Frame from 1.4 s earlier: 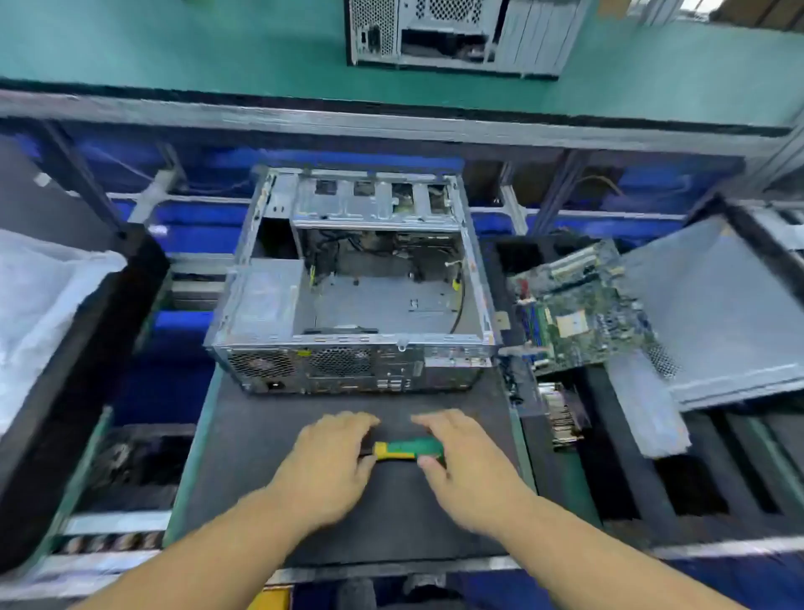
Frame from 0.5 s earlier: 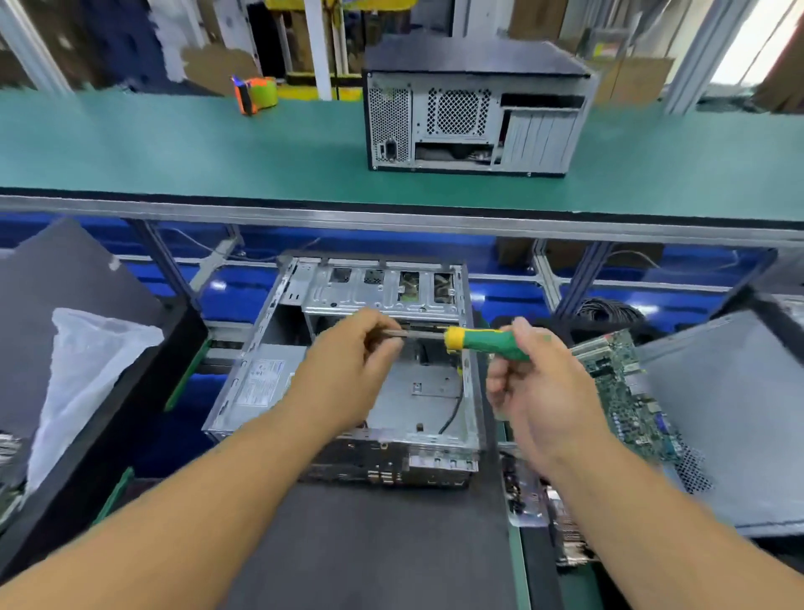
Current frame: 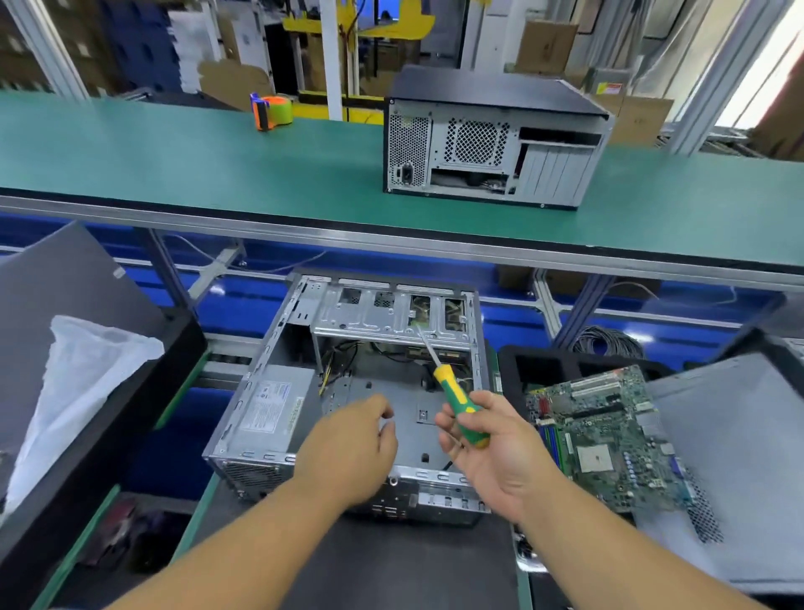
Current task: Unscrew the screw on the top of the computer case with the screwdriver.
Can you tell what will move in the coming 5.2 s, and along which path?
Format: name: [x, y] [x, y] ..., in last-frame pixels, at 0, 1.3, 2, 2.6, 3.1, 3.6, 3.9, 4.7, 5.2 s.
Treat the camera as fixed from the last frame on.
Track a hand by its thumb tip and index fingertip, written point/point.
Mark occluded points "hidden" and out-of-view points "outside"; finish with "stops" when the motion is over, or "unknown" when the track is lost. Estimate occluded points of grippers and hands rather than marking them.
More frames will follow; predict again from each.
green and yellow screwdriver: [451, 387] [416, 261] [414, 265] [417, 264] [410, 269] [409, 276] [406, 278] [406, 264] [408, 255]
left hand: [390, 419]/[391, 413] [417, 307]/[413, 306] [414, 307]/[408, 312] [413, 302]/[417, 303] [414, 298]/[416, 300] [419, 297]/[405, 304] [418, 296]/[406, 307] [418, 298]/[413, 303] [421, 297]/[410, 301]
right hand: [453, 424]/[463, 398] [399, 237]/[422, 236] [395, 239]/[422, 239] [417, 257]/[409, 256] [405, 243]/[396, 253] [386, 235]/[400, 245] [386, 234]/[394, 240] [391, 239]/[391, 231] [395, 243]/[394, 230]

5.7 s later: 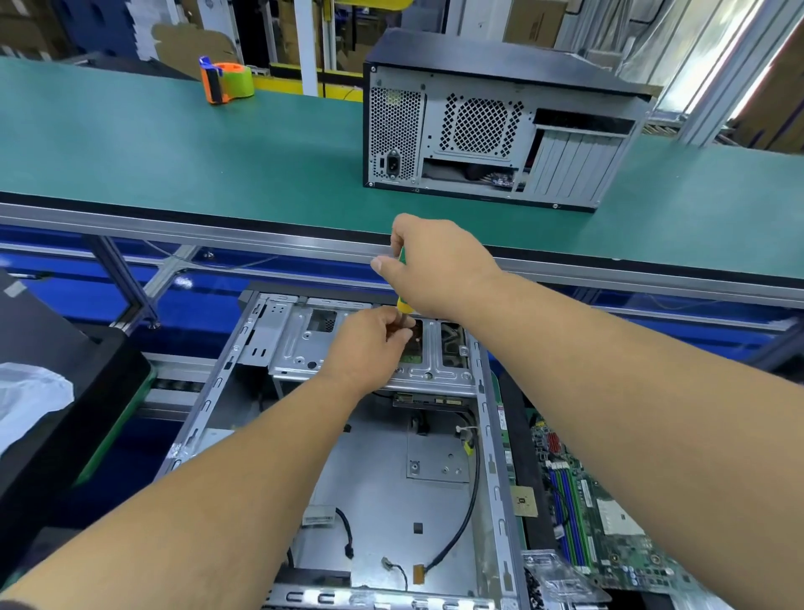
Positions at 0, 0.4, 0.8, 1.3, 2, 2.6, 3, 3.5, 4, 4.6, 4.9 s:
green and yellow screwdriver: [403, 299] [401, 296] [406, 279] [405, 291] [414, 300] [408, 322] [406, 319] [406, 318] [402, 316] [402, 317] [403, 324]
left hand: [406, 330]/[408, 329] [407, 335]/[391, 342] [413, 337]/[391, 345] [398, 341]/[402, 345] [386, 339]/[398, 339] [401, 356]/[404, 365] [405, 354]/[406, 361] [407, 357]/[400, 365] [414, 357]/[388, 360] [409, 360]/[407, 363] [409, 362]/[406, 363]
right hand: [375, 253]/[402, 252] [406, 271]/[394, 250] [392, 268]/[398, 250] [403, 275]/[404, 256] [405, 288]/[403, 269] [394, 288]/[422, 281] [410, 303]/[390, 312] [378, 283]/[392, 281] [373, 279]/[386, 277] [403, 293]/[393, 294] [394, 283]/[392, 284]

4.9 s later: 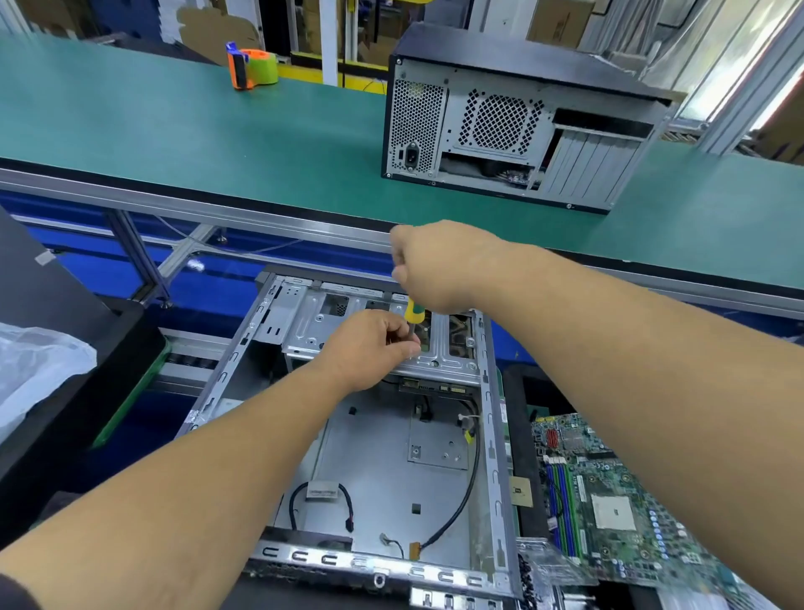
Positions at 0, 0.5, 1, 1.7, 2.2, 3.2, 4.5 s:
green and yellow screwdriver: [415, 311] [410, 307] [419, 316] [428, 299] [493, 297] [494, 301] [486, 302]
left hand: [417, 348]/[415, 349] [375, 336]/[407, 340] [386, 334]/[407, 337] [413, 355]/[404, 354] [411, 355]/[406, 358] [412, 355]/[404, 359] [476, 320]/[476, 323]
right hand: [408, 270]/[406, 271] [410, 286]/[386, 269] [407, 275]/[428, 266] [413, 262]/[433, 260] [487, 265]/[502, 265] [491, 251]/[518, 273] [480, 246]/[510, 258]

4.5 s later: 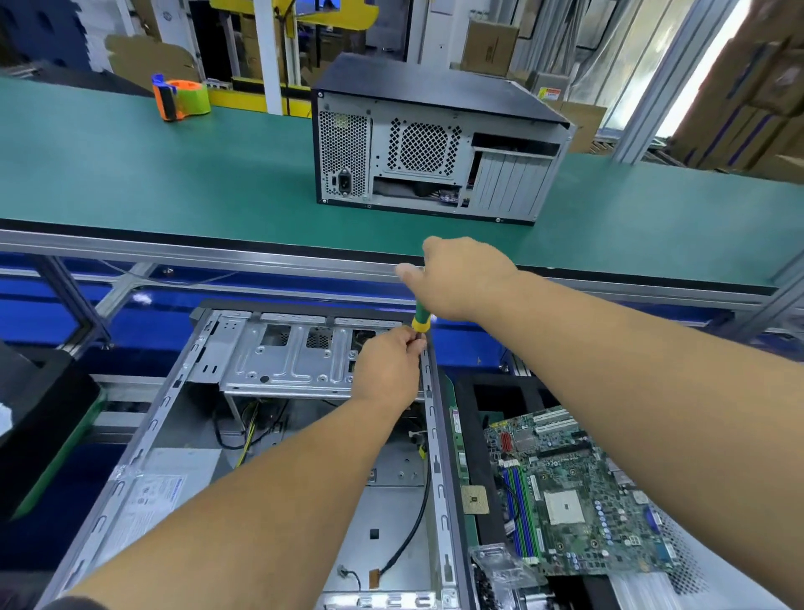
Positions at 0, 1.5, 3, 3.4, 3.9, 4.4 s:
left hand: [416, 336]/[417, 339] [422, 337]/[418, 345] [418, 336]/[423, 335] [416, 356]/[422, 350] [396, 361]/[393, 373] [414, 371]/[418, 367]
right hand: [407, 267]/[437, 276] [388, 284]/[421, 282] [425, 303]/[410, 280] [422, 301]/[418, 285] [421, 293]/[418, 276] [429, 318]/[422, 303]

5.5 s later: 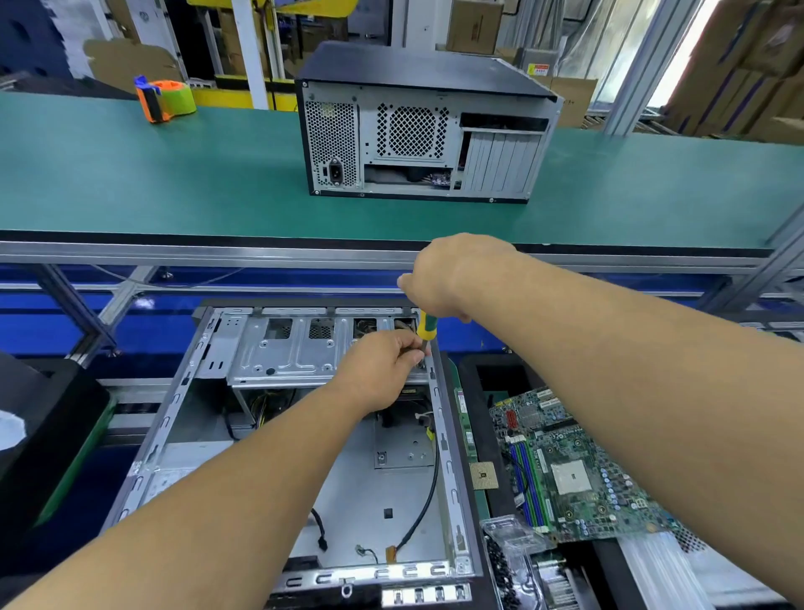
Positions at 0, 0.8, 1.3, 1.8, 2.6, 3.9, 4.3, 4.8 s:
green and yellow screwdriver: [427, 327] [424, 325] [420, 329] [416, 324] [417, 304] [426, 299] [432, 278] [414, 256]
left hand: [417, 349]/[426, 358] [422, 346]/[415, 356] [427, 346]/[423, 348] [429, 342]/[419, 353] [432, 347]/[417, 349] [407, 356]/[415, 340] [396, 351]/[412, 332] [378, 333]/[379, 347]
right hand: [419, 278]/[442, 301] [392, 290]/[407, 285] [395, 275]/[413, 293] [399, 287]/[407, 288] [403, 307]/[404, 279] [407, 311]/[414, 290] [412, 287]/[421, 270] [395, 260]/[406, 244]

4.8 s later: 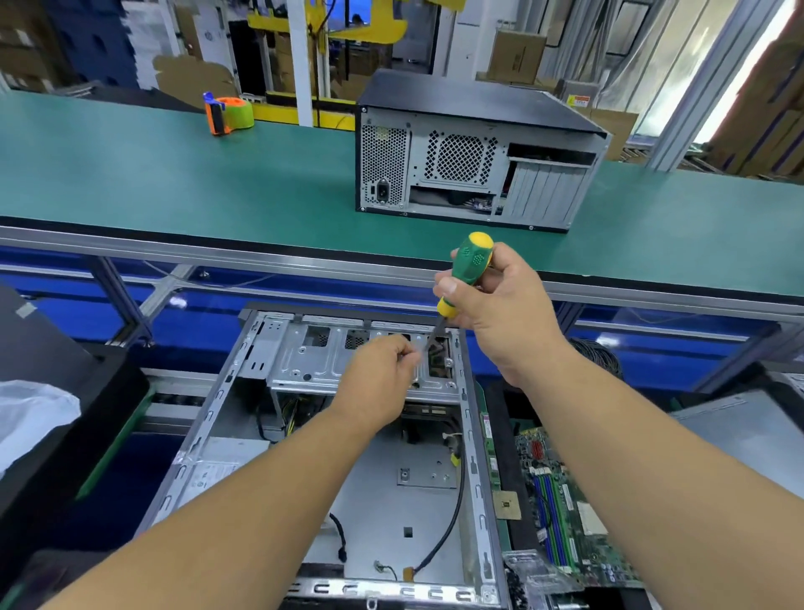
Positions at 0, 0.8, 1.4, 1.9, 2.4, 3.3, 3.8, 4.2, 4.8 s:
green and yellow screwdriver: [461, 279] [398, 293] [396, 293] [399, 292] [402, 296] [403, 296] [406, 287] [404, 310] [391, 317]
left hand: [414, 350]/[414, 364] [386, 342]/[390, 337] [385, 340]/[391, 340] [376, 349]/[386, 333] [371, 354]/[383, 333] [369, 353]/[383, 335] [386, 347]/[377, 357] [357, 319]/[356, 333] [356, 339]/[368, 341]
right hand: [442, 281]/[453, 267] [378, 297]/[392, 288] [379, 300]/[384, 284] [380, 298]/[389, 285] [385, 299]/[395, 290] [386, 299]/[396, 287] [391, 288]/[398, 271] [385, 314]/[394, 295] [372, 329]/[387, 315]

